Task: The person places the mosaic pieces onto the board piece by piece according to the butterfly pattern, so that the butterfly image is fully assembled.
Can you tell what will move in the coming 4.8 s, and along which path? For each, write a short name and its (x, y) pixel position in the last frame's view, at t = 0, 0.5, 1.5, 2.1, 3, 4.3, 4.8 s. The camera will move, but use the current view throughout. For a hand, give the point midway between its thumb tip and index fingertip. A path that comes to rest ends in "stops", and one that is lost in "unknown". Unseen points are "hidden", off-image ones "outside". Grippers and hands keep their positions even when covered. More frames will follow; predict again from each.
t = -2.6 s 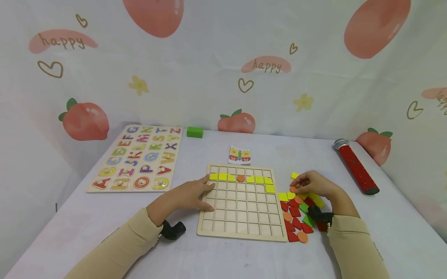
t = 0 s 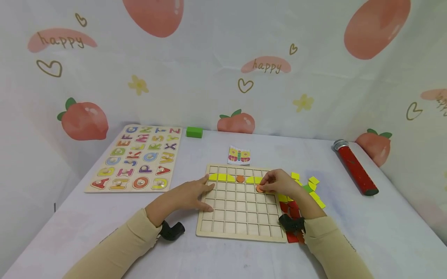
yellow square mosaic piece: (283, 198) (283, 198) (283, 197) (264, 187) (250, 188) stops
right hand: (259, 188) (266, 186) (281, 198) (264, 186) (249, 187) (305, 188) (306, 191)

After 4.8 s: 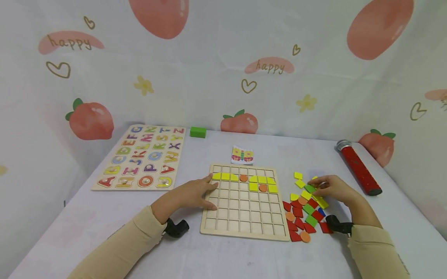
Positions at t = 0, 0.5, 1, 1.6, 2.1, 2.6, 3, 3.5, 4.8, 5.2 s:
green square mosaic piece: (310, 189) (309, 189) (307, 186) (291, 181) (259, 180) (244, 186) stops
right hand: (309, 191) (309, 191) (309, 190) (292, 183) (258, 180) (244, 184) (243, 185) (246, 183) (295, 175) (296, 174)

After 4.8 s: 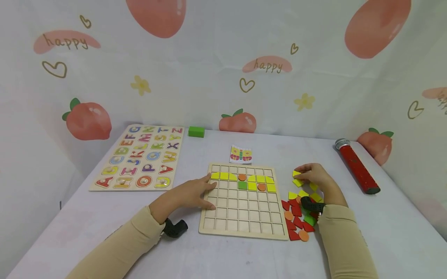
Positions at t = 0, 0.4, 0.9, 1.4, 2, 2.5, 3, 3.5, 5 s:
yellow square mosaic piece: (297, 174) (296, 172) (285, 167) (257, 169) (233, 184) stops
right hand: (294, 174) (294, 173) (285, 166) (255, 166) (231, 181) (231, 183) (232, 184) (261, 184) (298, 201)

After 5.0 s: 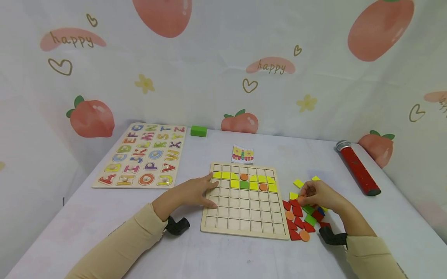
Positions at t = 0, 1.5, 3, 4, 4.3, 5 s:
orange round mosaic piece: (302, 199) (228, 181) stops
yellow square mosaic piece: (298, 184) (298, 184) (298, 184) (297, 183) (297, 183) (290, 180)
right hand: (299, 201) (227, 179) (279, 170) (296, 183) (295, 184) (287, 178)

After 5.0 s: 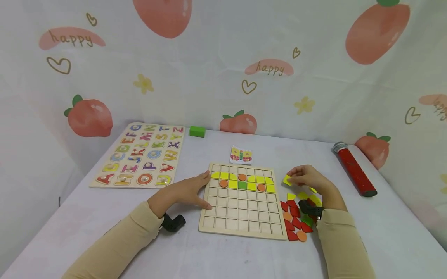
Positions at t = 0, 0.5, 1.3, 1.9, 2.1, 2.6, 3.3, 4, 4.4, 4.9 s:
yellow square mosaic piece: (288, 181) (261, 172) (218, 178) (215, 183) stops
right hand: (285, 179) (260, 171) (217, 176) (212, 181) (212, 181) (212, 182) (213, 182) (250, 182) (280, 190) (286, 198)

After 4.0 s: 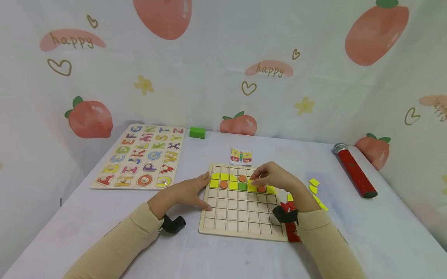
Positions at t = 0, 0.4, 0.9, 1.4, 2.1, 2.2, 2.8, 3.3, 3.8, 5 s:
yellow quarter-circle mosaic piece: (290, 198) (290, 198) (290, 198) (287, 194) (234, 187) (229, 186) (214, 191) stops
right hand: (250, 183) (280, 191) (286, 199) (283, 194) (234, 185) (228, 185) (212, 189) (212, 191) (214, 188) (300, 168)

